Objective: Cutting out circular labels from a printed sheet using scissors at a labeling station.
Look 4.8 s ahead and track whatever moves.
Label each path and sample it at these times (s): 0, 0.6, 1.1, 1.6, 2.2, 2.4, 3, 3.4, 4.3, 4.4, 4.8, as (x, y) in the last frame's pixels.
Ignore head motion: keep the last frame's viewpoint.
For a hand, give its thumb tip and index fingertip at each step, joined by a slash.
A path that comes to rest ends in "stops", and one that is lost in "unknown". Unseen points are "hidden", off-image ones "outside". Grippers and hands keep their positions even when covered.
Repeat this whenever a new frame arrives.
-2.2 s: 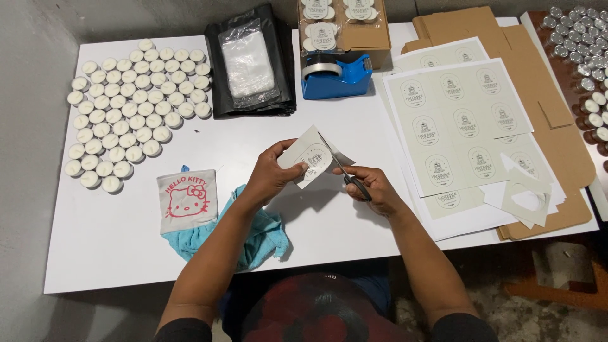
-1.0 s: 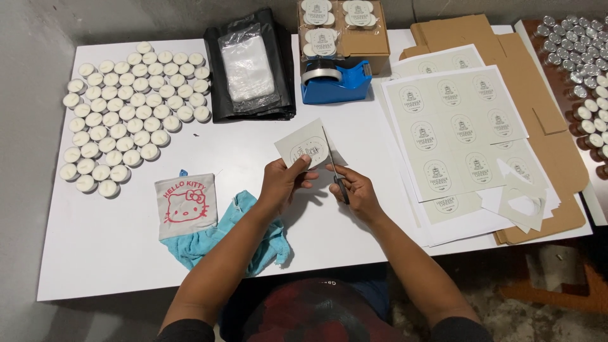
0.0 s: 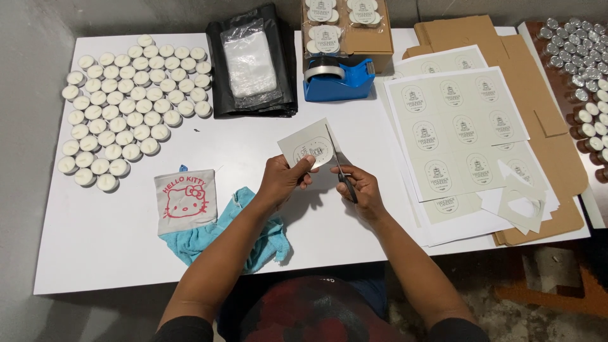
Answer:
left hand: (314, 157)/(313, 165) (311, 159)/(311, 166) (310, 159)/(309, 165) (310, 161)/(309, 166) (308, 162)/(306, 165) (307, 162)/(305, 165) (303, 152)/(302, 158) (308, 152)/(307, 160) stops

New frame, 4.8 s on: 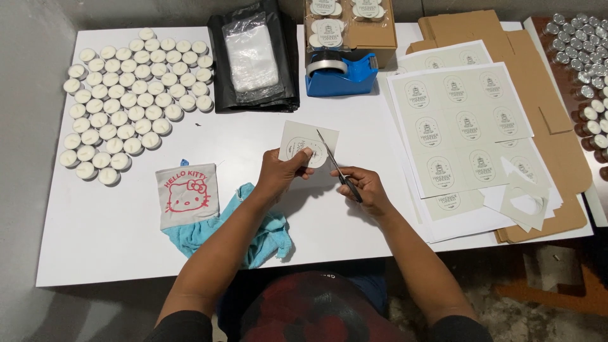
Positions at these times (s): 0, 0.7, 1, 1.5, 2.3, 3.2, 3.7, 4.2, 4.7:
right hand: (338, 188)/(334, 175) (338, 187)/(334, 172) (339, 188)/(334, 174) (340, 190)/(336, 177) (342, 191)/(337, 176) (333, 187)/(331, 175) (337, 186)/(345, 172) stops

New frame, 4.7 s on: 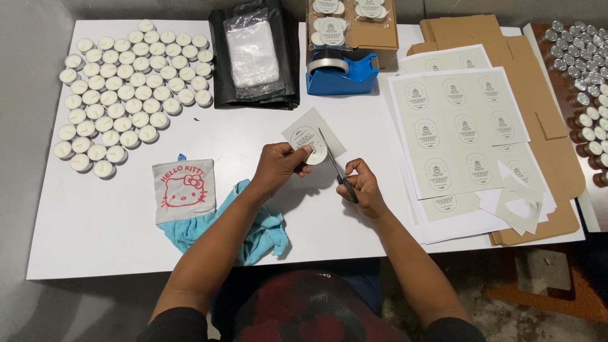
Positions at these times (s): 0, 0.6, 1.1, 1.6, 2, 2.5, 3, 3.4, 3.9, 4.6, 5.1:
left hand: (308, 149)/(305, 160) (308, 151)/(306, 159) (308, 152)/(306, 158) (309, 151)/(307, 158) (307, 151)/(306, 158) (308, 151)/(307, 158) (310, 147)/(291, 121) (312, 153)/(303, 133) (320, 160)/(312, 138) stops

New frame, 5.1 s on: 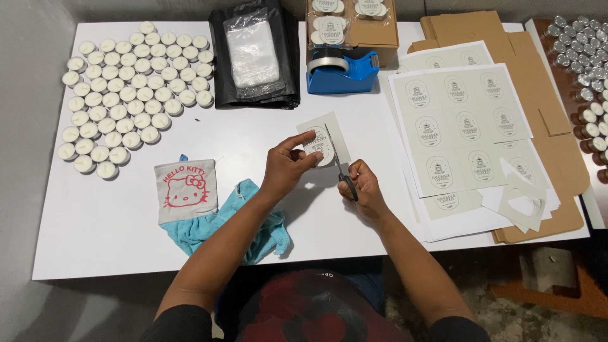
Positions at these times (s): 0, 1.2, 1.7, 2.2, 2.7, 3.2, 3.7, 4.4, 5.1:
left hand: (321, 158)/(313, 137) (320, 157)/(312, 135) (323, 162)/(318, 139) (326, 168)/(322, 144) stops
right hand: (337, 181)/(353, 176) (337, 181)/(354, 176) (340, 180)/(357, 174) (344, 179)/(358, 170) (343, 181)/(357, 171) (347, 181)/(360, 166) (344, 182)/(350, 157) (345, 185)/(353, 162) (345, 183)/(355, 167)

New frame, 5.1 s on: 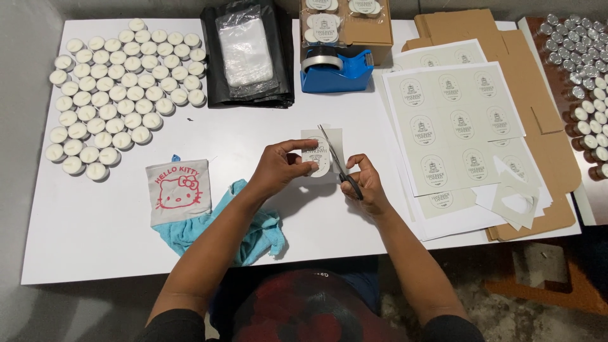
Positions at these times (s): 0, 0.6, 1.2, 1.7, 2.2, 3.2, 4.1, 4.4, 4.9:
left hand: (315, 170)/(315, 146) (309, 166)/(312, 141) (308, 143)/(311, 148) (309, 148)/(309, 154) (311, 147)/(310, 154) (312, 151)/(309, 156) (310, 154)/(307, 159) stops

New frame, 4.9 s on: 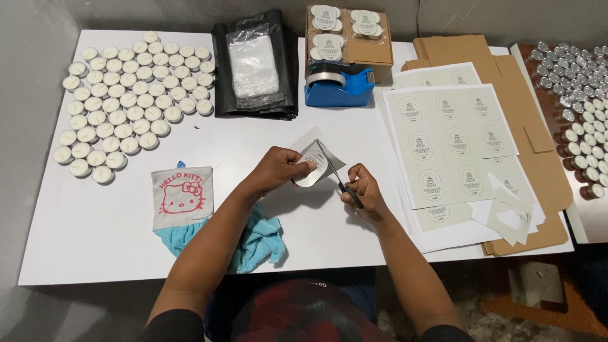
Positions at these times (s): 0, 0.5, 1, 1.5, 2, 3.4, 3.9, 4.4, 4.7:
left hand: (312, 167)/(308, 171) (311, 167)/(307, 171) (309, 168)/(305, 172) (311, 166)/(308, 169) (318, 155)/(316, 162) (320, 157)/(318, 164) (318, 161)/(315, 164) stops

